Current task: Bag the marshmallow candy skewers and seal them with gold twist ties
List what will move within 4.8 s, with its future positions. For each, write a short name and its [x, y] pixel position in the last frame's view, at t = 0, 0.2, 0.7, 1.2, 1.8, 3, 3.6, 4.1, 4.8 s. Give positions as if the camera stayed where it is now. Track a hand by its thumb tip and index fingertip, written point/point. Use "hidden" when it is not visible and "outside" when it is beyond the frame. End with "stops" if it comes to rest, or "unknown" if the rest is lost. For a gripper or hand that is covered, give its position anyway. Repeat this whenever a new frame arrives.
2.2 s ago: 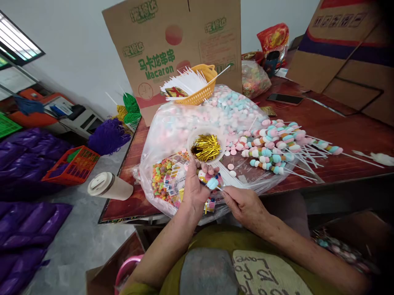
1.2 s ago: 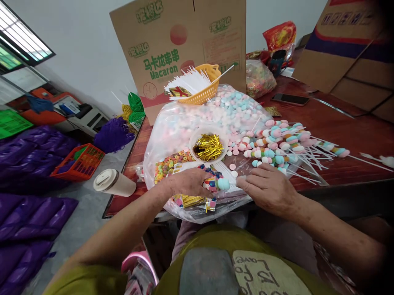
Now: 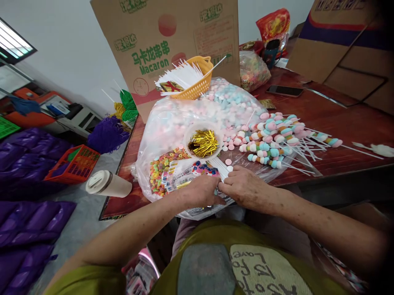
pastel marshmallow candy skewer: [212, 186] [211, 187] [212, 187] [216, 187] [219, 190] [220, 191] [220, 184] [219, 188] [215, 182]
clear candy wrapper with colorful print: [197, 190] [196, 192] [200, 193] [201, 192] [202, 194] [213, 192] [214, 186] [215, 189] [212, 184]
left hand: [224, 205]/[221, 194] [209, 205]/[212, 186] [218, 197]/[212, 191] [214, 191]/[207, 185] [217, 188]/[212, 183] [225, 211]/[215, 205] [223, 194]/[220, 188] [229, 206]/[227, 190] [220, 199]/[220, 180]
right hand: [225, 189]/[226, 193] [228, 184]/[228, 187] [231, 187]/[232, 193] [243, 190]/[243, 197] [237, 193]/[247, 203] [242, 183]/[249, 191] [241, 185]/[237, 187] [228, 190]/[232, 196] [227, 180]/[222, 177]

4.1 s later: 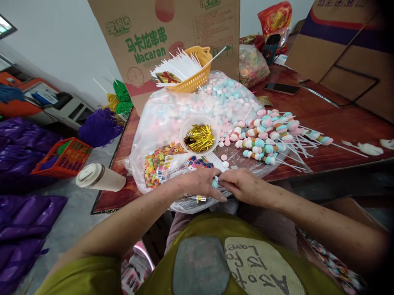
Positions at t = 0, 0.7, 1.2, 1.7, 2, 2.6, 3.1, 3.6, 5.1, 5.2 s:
pastel marshmallow candy skewer: [214, 182] [210, 177] [208, 179] [212, 187] [210, 177] [210, 179] [208, 181] [207, 180] [203, 196] [203, 198]
clear candy wrapper with colorful print: [209, 184] [207, 178] [206, 180] [210, 187] [208, 178] [209, 180] [208, 181] [207, 180] [200, 201] [200, 203]
left hand: [223, 199]/[221, 184] [215, 193]/[215, 174] [206, 191]/[213, 183] [219, 201]/[211, 192] [215, 193]/[218, 180] [221, 191]/[222, 178] [215, 193]/[213, 189] [211, 189]/[212, 182] [209, 181]/[214, 178] [209, 183]/[214, 182]
right hand: [223, 184]/[226, 190] [222, 174]/[217, 171] [227, 178]/[215, 176] [223, 189]/[217, 195] [226, 179]/[217, 175] [220, 176]/[218, 178] [226, 175]/[223, 172] [216, 177]/[214, 179] [220, 161]/[229, 174] [220, 161]/[228, 173]

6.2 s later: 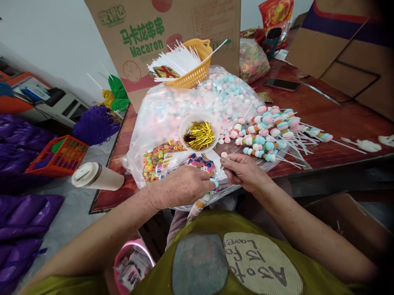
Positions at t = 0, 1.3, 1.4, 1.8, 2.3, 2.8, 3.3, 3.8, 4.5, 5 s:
pastel marshmallow candy skewer: [203, 201] [201, 200] [204, 203] [206, 192] [204, 201] [202, 192] [203, 200] [203, 186] [205, 184] [209, 186]
clear candy wrapper with colorful print: [201, 204] [199, 202] [202, 205] [205, 195] [202, 204] [201, 196] [203, 200] [203, 186] [205, 184] [209, 186]
left hand: [207, 187]/[203, 192] [209, 178]/[208, 182] [208, 176]/[208, 179] [217, 183]/[221, 192] [216, 178]/[216, 185] [212, 167]/[209, 171] [202, 167]/[205, 171] [204, 205]/[206, 196] [209, 200]/[208, 190] [212, 204]/[209, 187]
right hand: [219, 159]/[228, 169] [214, 168]/[226, 177] [217, 166]/[227, 175] [224, 153]/[231, 168] [214, 161]/[226, 176] [217, 164]/[218, 170] [209, 183]/[204, 185] [228, 156]/[225, 155] [226, 173]/[225, 176] [224, 184]/[224, 185]

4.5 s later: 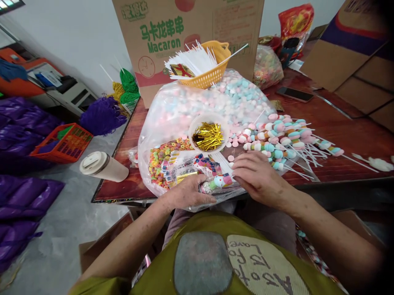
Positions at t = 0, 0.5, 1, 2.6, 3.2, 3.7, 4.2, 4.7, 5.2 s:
pastel marshmallow candy skewer: [214, 184] [217, 187] [220, 184] [219, 176] [211, 181] [211, 176] [210, 172] [205, 177] [206, 184]
clear candy wrapper with colorful print: [214, 184] [217, 187] [220, 184] [219, 176] [211, 182] [209, 181] [208, 180] [206, 179] [207, 187]
left hand: [216, 201]/[215, 191] [219, 205]/[216, 188] [227, 200]/[226, 185] [225, 171]/[224, 176] [213, 168]/[213, 176] unknown
right hand: [237, 176]/[234, 179] [234, 187]/[233, 188] [251, 178]/[248, 175] [232, 184]/[225, 176] [218, 178]/[212, 179] unknown

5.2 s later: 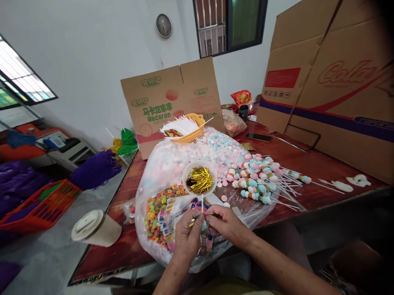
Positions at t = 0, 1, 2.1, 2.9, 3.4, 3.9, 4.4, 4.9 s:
pastel marshmallow candy skewer: [203, 229] [202, 215] [202, 214] [207, 220] [208, 218] [207, 219] [209, 221] [200, 224]
clear candy wrapper with colorful print: [204, 233] [202, 217] [203, 217] [207, 221] [208, 220] [207, 224] [209, 224] [201, 226]
left hand: [202, 216]/[205, 223] [203, 211]/[206, 212] [200, 201]/[204, 203] [207, 210]/[212, 218] [208, 211]/[210, 220] [207, 209]/[207, 217] [209, 212]/[212, 219] [201, 214]/[205, 220]
right hand: [206, 216]/[209, 223] [206, 211]/[207, 215] [217, 202]/[215, 200] [212, 210]/[210, 212] [213, 213]/[211, 216] [210, 208]/[208, 210] [212, 219]/[210, 220] [217, 214]/[215, 211]

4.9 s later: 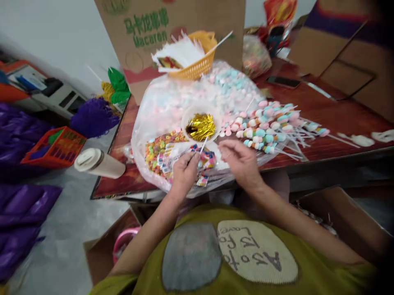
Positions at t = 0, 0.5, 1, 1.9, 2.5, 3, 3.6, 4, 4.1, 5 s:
pastel marshmallow candy skewer: [197, 166] [202, 167] [199, 169] [197, 164] [194, 169] [200, 164] [194, 134] [186, 143] [186, 144] [193, 132]
clear candy wrapper with colorful print: [198, 167] [202, 168] [199, 171] [197, 167] [194, 169] [200, 164] [194, 134] [188, 145] [188, 145] [193, 132]
left hand: [198, 157]/[202, 162] [203, 155]/[207, 160] [203, 158]/[204, 165] [202, 155]/[206, 162] [203, 152]/[209, 156] [210, 170]/[209, 171] [184, 130]/[184, 130] [174, 118]/[180, 130] [173, 116]/[179, 127] [207, 121]/[199, 124]
right hand: [216, 156]/[214, 153] [202, 159]/[206, 163] [202, 156]/[203, 160] [199, 149]/[202, 153] [211, 142]/[201, 140] [207, 164]/[210, 165] [210, 149]/[217, 157] [210, 159]/[205, 159] [209, 159]/[204, 158] [213, 160]/[210, 155]

